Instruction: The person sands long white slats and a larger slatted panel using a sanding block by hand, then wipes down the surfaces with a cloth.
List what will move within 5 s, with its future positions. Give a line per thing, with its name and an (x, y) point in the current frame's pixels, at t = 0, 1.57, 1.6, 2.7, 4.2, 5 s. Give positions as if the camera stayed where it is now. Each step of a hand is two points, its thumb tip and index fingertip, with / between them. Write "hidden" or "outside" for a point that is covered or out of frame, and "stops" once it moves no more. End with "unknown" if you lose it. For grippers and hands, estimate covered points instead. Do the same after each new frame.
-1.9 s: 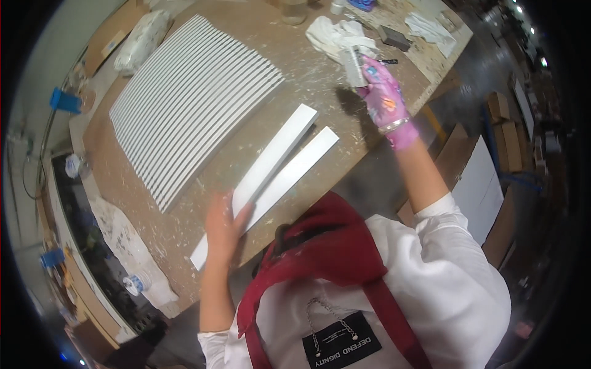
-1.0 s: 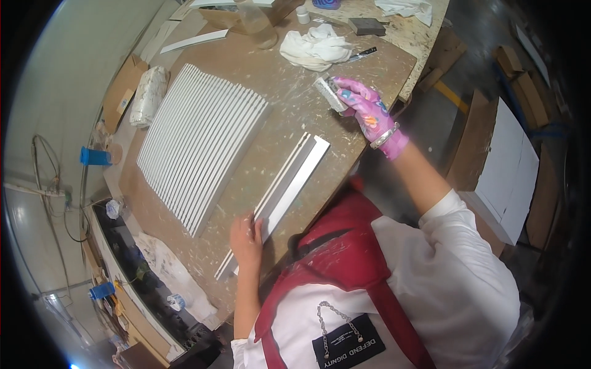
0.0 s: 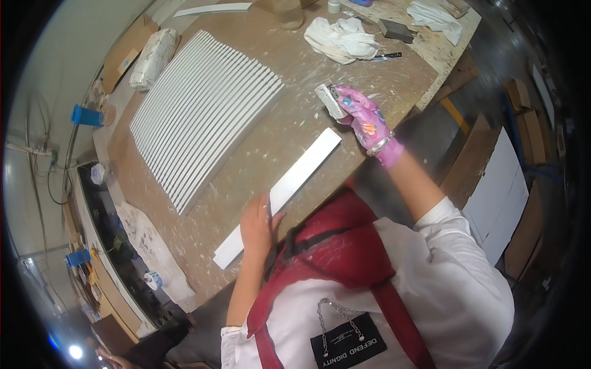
sanding block: (330, 101) (302, 91) (298, 90) (171, 218) (264, 96) (301, 96)
long white slat: (277, 196) (297, 198) stops
long white slat: hidden (246, 158) (246, 157) (236, 200) (261, 163) (250, 168)
left hand: (281, 214)/(266, 195) (243, 179)/(232, 162) (241, 178)/(232, 162) (249, 176)/(242, 166) (256, 177)/(244, 163) (248, 183)/(237, 168)
right hand: (342, 100)/(334, 92) (308, 90)/(306, 80) (303, 91)/(302, 80) (176, 220)/(172, 216) (270, 102)/(263, 87) (310, 103)/(306, 89)

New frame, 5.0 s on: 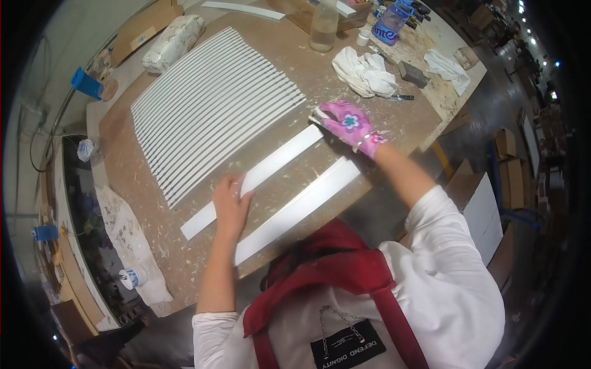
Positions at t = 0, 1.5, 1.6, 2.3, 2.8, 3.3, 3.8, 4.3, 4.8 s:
sanding block: (319, 118) (359, 127) (357, 129) (326, 111) (319, 121) (176, 242) (151, 212) (157, 215) (334, 118)
long white slat: (250, 179) (254, 185) (265, 196) (280, 205) stops
long white slat: hidden hidden hidden (244, 162) (245, 171) (240, 176) (236, 181) (223, 196) (248, 183)
left hand: (250, 194)/(242, 177) (254, 201)/(246, 183) (263, 212)/(256, 194) (248, 190)/(239, 168) (246, 185)/(239, 167) (249, 188)/(239, 174) (239, 174)/(236, 169) (241, 174)/(230, 164) (247, 197)/(237, 180)
right hand: (327, 127)/(324, 113) (364, 126)/(357, 119) (364, 127)/(358, 120) (332, 110)/(329, 101) (325, 123)/(321, 110) (185, 237)/(181, 232) (160, 211)/(151, 205) (168, 207)/(164, 200) (339, 117)/(336, 106)

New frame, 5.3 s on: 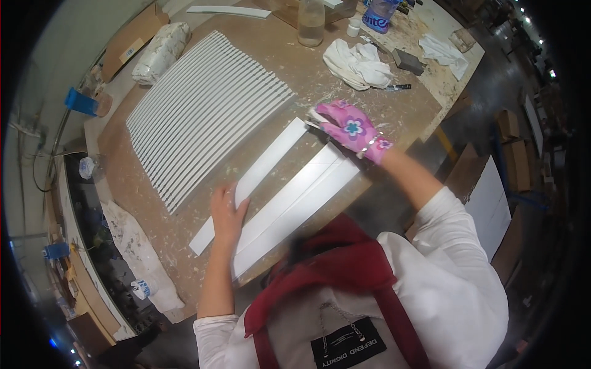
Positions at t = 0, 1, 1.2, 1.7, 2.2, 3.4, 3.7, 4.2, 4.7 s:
sanding block: (317, 119) (333, 123) (327, 125) (332, 102) (318, 122) (208, 114) (325, 112) (325, 118) (339, 120)
long white slat: (246, 184) (276, 207) (275, 208) (284, 206) stops
long white slat: hidden hidden hidden (239, 156) (241, 159) (244, 181) stops
left hand: (245, 201)/(235, 184) (282, 240)/(264, 206) (284, 240)/(264, 207) (250, 191)/(233, 164) (238, 177)/(231, 160) (251, 190)/(242, 174) (244, 196)/(235, 178) (280, 170)/(281, 149) (281, 165)/(288, 148)
right hand: (323, 128)/(318, 112) (341, 124)/(339, 113) (337, 124)/(334, 115) (337, 100)/(333, 94) (324, 119)/(323, 109) (218, 118)/(212, 102) (330, 108)/(327, 97) (333, 119)/(328, 108) (348, 119)/(343, 110)

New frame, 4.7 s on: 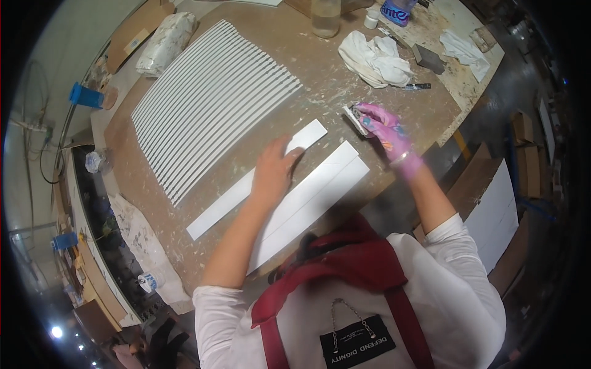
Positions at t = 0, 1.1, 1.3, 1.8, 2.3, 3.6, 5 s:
sanding block: (356, 120) (344, 111) (340, 111) (333, 122) (186, 216) (322, 100) (348, 99)
long white slat: (256, 178) (265, 184) (253, 170) (254, 166) (267, 167) (265, 181) (253, 177)
left hand: (292, 164)/(300, 147) (257, 203)/(251, 186) (239, 183)/(236, 175) (247, 187)/(240, 169) (262, 181)/(252, 167) (250, 201)/(240, 187) (245, 204)/(232, 187)
right hand: (365, 120)/(360, 108) (352, 108)/(346, 100) (348, 110)/(343, 101) (338, 121)/(338, 111) (204, 217)/(191, 203) (332, 107)/(329, 93) (356, 108)/(355, 89)

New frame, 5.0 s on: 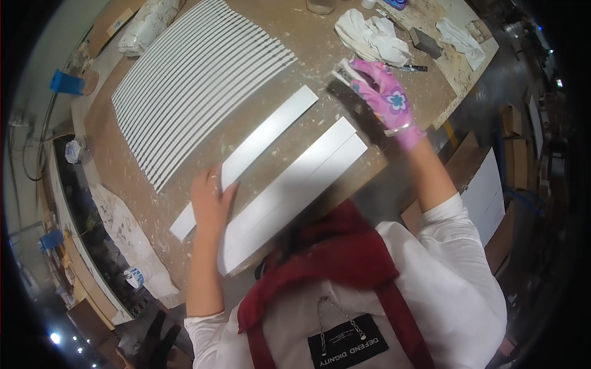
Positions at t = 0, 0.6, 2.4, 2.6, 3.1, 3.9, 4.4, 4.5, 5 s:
sanding block: (346, 75) (345, 103) (168, 222) (155, 201) (168, 228) (326, 81) (357, 87) (369, 90) (348, 99)
long white slat: (240, 159) (274, 185) (282, 186) (282, 186) (282, 186) (282, 186) (282, 186) (282, 186) hidden
long white slat: hidden hidden (264, 130) (220, 179) (250, 126) (236, 148) (232, 150) (239, 156) (272, 183)
left hand: (233, 187)/(218, 168) (275, 233)/(260, 211) (245, 157)/(241, 147) (238, 154)/(234, 145) (235, 153)/(226, 137) (235, 165)/(223, 147) (232, 170)/(221, 151) (237, 180)/(225, 159) (276, 214)/(261, 185)
right hand: (355, 84)/(354, 64) (357, 104)/(352, 91) (181, 214)/(173, 208) (165, 207)/(165, 202) (175, 217)/(168, 212) (333, 81)/(329, 66) (364, 91)/(358, 77) (376, 90)/(370, 77) (360, 101)/(356, 91)

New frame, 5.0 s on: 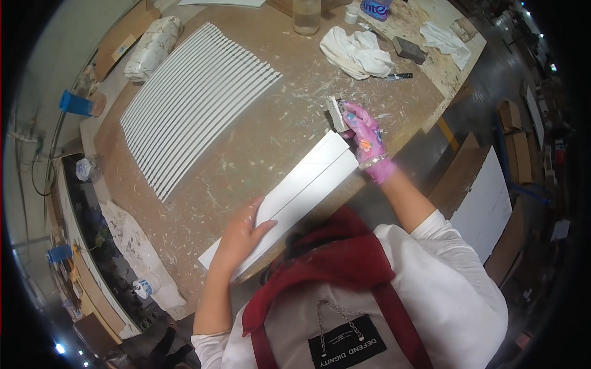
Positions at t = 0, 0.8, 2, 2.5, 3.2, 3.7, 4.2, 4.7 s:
sanding block: (335, 113) (338, 90) (177, 234) (154, 203) (167, 169) (298, 95) (346, 100) (336, 113)
long white slat: hidden (223, 140) (251, 158) (222, 174) (222, 178) (233, 162) (242, 171) (273, 203)
left hand: (274, 224)/(260, 199) (237, 179)/(217, 151) (247, 172)/(238, 160) (234, 152)/(229, 141) (244, 165)/(232, 153) (233, 176)/(223, 160) (234, 197)/(226, 178) (274, 236)/(257, 209)
right hand: (346, 115)/(343, 105) (345, 89)/(343, 80) (185, 231)/(180, 225) (163, 203)/(151, 196) (176, 174)/(166, 162) (305, 97)/(303, 85) (353, 98)/(347, 89) (342, 114)/(342, 100)

